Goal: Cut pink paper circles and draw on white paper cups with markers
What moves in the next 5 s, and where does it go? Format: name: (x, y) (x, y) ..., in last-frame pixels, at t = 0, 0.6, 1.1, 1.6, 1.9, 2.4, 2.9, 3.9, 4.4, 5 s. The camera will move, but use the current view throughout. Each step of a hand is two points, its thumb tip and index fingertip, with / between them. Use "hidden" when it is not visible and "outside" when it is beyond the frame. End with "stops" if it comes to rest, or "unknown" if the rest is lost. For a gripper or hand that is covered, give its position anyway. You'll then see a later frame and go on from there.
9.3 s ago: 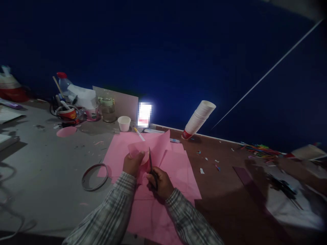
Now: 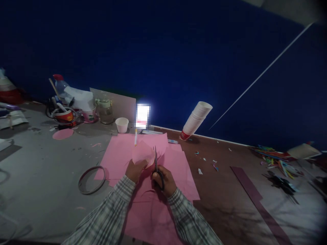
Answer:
black-handled scissors: (156, 168) (156, 167) (155, 169) (155, 169) (154, 169) (154, 168) (165, 164) (156, 169) (168, 159) (167, 161)
pink paper cutout: (144, 153) (143, 153) (142, 153) (142, 154) (142, 154) (142, 154) (141, 154) (145, 156) (153, 165) (154, 161)
left hand: (149, 159)/(148, 159) (149, 159)/(148, 159) (146, 159)/(145, 160) (145, 158)/(144, 160) (145, 159)/(143, 161) (144, 158)/(140, 161) (145, 154)/(142, 154) (147, 155)/(145, 166) (157, 169)/(156, 165) (159, 165)/(158, 162)
right hand: (153, 173)/(152, 173) (151, 172)/(152, 175) (151, 174)/(151, 175) (150, 175)/(151, 176) (150, 175)/(151, 175) (151, 174)/(152, 174) (168, 161)/(160, 165) (151, 173)/(150, 174) (161, 164)/(164, 156) (159, 164)/(165, 158)

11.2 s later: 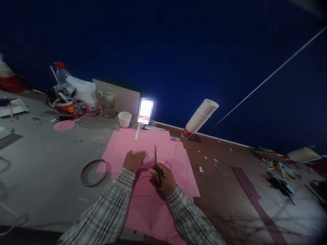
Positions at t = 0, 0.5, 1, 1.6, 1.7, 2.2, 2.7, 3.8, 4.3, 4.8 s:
left hand: (146, 152)/(143, 157) (145, 152)/(141, 155) (149, 149)/(147, 152) (152, 154)/(149, 160) (152, 154)/(149, 161) (153, 155)/(150, 162) (152, 155)/(149, 162) (151, 151)/(147, 156) (153, 154)/(149, 161) (153, 155)/(148, 161)

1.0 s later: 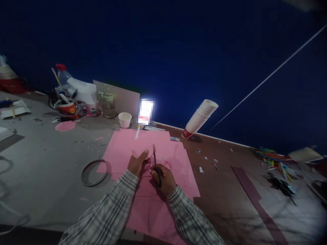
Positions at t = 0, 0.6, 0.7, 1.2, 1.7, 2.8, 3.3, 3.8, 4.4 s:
left hand: (149, 149)/(147, 153) (151, 154)/(149, 160) (152, 154)/(149, 161) (153, 155)/(150, 162) (152, 156)/(149, 162) (150, 151)/(147, 156) (153, 154)/(149, 161) (152, 155)/(148, 161) (151, 155)/(146, 161)

